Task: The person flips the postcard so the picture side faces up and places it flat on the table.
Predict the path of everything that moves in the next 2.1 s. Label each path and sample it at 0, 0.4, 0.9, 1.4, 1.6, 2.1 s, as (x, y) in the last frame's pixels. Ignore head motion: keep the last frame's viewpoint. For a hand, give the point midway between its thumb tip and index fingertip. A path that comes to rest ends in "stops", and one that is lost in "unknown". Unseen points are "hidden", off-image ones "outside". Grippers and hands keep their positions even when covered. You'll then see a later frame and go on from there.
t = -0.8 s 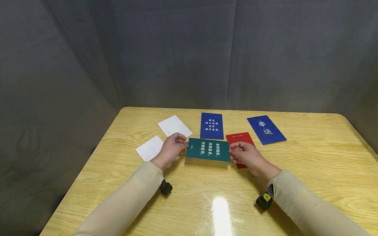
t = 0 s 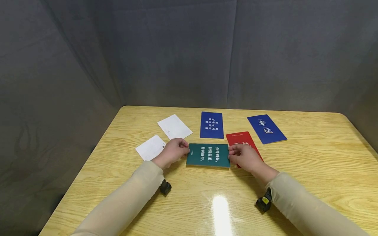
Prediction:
left hand: (190, 147) (192, 148) (192, 149) (188, 141) (181, 133) (167, 122)
right hand: (227, 152) (226, 155) (226, 156) (219, 151) (214, 147) (201, 139)

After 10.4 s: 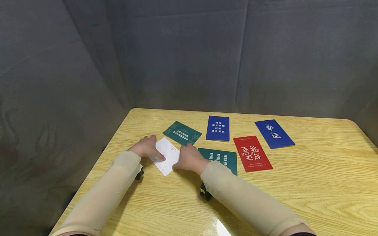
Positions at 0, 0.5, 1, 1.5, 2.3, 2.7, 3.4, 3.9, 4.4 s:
orange postcard with white back: (165, 156) (164, 157) (166, 151) (167, 144) (169, 142) (169, 141) (167, 140) (168, 143) (165, 154)
left hand: (162, 146) (159, 147) (155, 141) (154, 138) (153, 138) (154, 137) (152, 136) (154, 138) (153, 145)
right hand: (179, 158) (179, 155) (184, 143) (188, 144) (188, 143) (189, 141) (188, 142) (188, 143) (185, 155)

